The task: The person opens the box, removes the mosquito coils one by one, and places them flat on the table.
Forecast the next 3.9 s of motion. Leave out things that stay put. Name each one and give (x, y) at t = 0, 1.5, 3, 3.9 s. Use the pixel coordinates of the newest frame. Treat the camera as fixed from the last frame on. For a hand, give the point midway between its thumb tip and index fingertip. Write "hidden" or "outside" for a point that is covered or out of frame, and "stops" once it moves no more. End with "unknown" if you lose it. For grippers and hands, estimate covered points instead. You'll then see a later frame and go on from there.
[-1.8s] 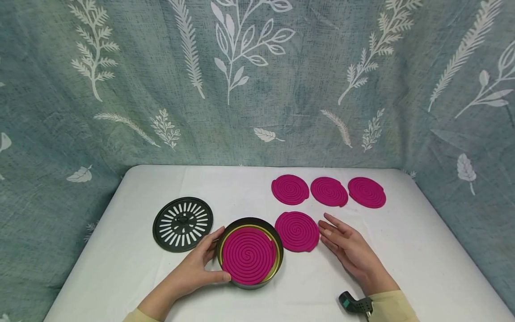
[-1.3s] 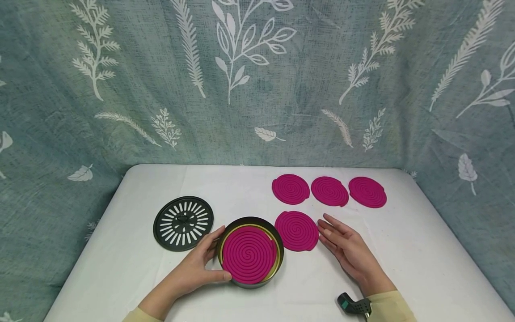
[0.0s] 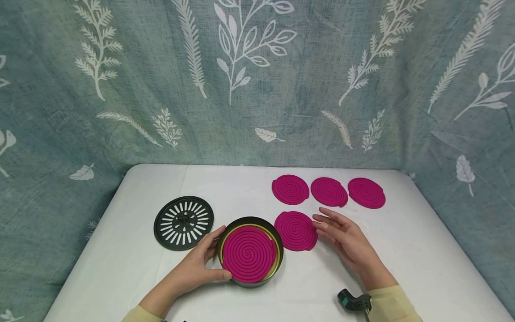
right hand: (323, 215) (267, 221) (260, 217) (263, 220)

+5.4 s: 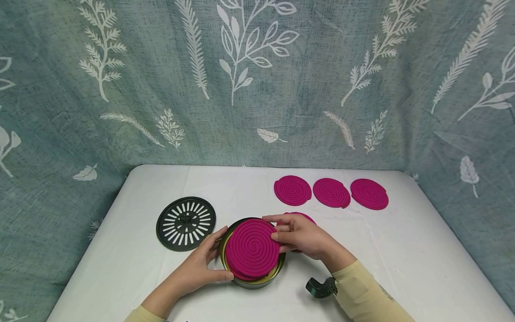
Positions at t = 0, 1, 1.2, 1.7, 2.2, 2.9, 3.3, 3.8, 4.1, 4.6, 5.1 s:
magenta spiral mosquito coil: (253, 248) (275, 234) (280, 233) (295, 231) (310, 231) (326, 230) (332, 229) (344, 227) stops
right hand: (272, 225) (297, 217) (303, 217) (317, 217) (333, 218) (350, 220) (355, 219) (366, 219) (368, 221) stops

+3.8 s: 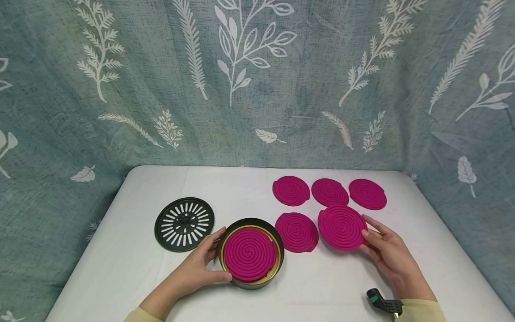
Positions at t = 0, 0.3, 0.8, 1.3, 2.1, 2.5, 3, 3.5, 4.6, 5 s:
right hand: (364, 219) (366, 221) (365, 223) (368, 221) (375, 223) unknown

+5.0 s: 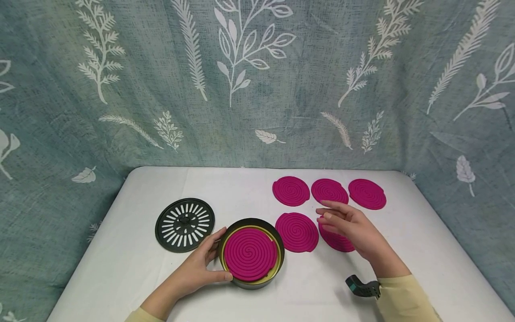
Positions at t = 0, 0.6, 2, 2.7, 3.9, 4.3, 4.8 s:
right hand: (326, 207) (299, 208) (256, 224) (260, 218) (264, 221) (264, 225) (266, 232)

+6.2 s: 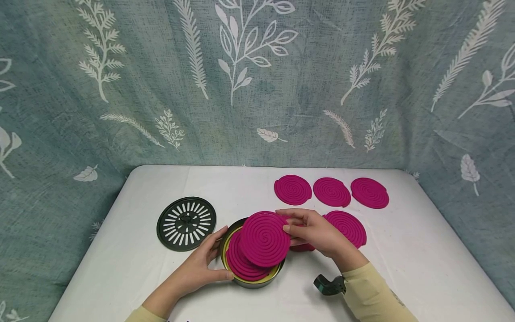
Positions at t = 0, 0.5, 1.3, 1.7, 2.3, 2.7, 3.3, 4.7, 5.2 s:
magenta spiral mosquito coil: (265, 239) (278, 231) (310, 225) (330, 223) (356, 222) (371, 223) (390, 226) (388, 231) (388, 231)
right hand: (285, 219) (299, 214) (333, 212) (352, 214) (379, 215) (394, 219) (413, 226) (426, 232) (427, 232)

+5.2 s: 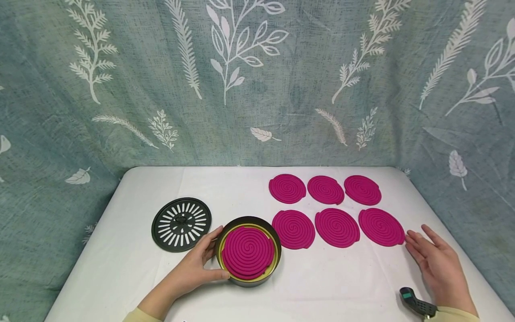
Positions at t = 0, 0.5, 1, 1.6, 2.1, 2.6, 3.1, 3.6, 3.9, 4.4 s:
right hand: (418, 226) (419, 225) (406, 214) (366, 202) (330, 199) (293, 205) (264, 217) (248, 225) stops

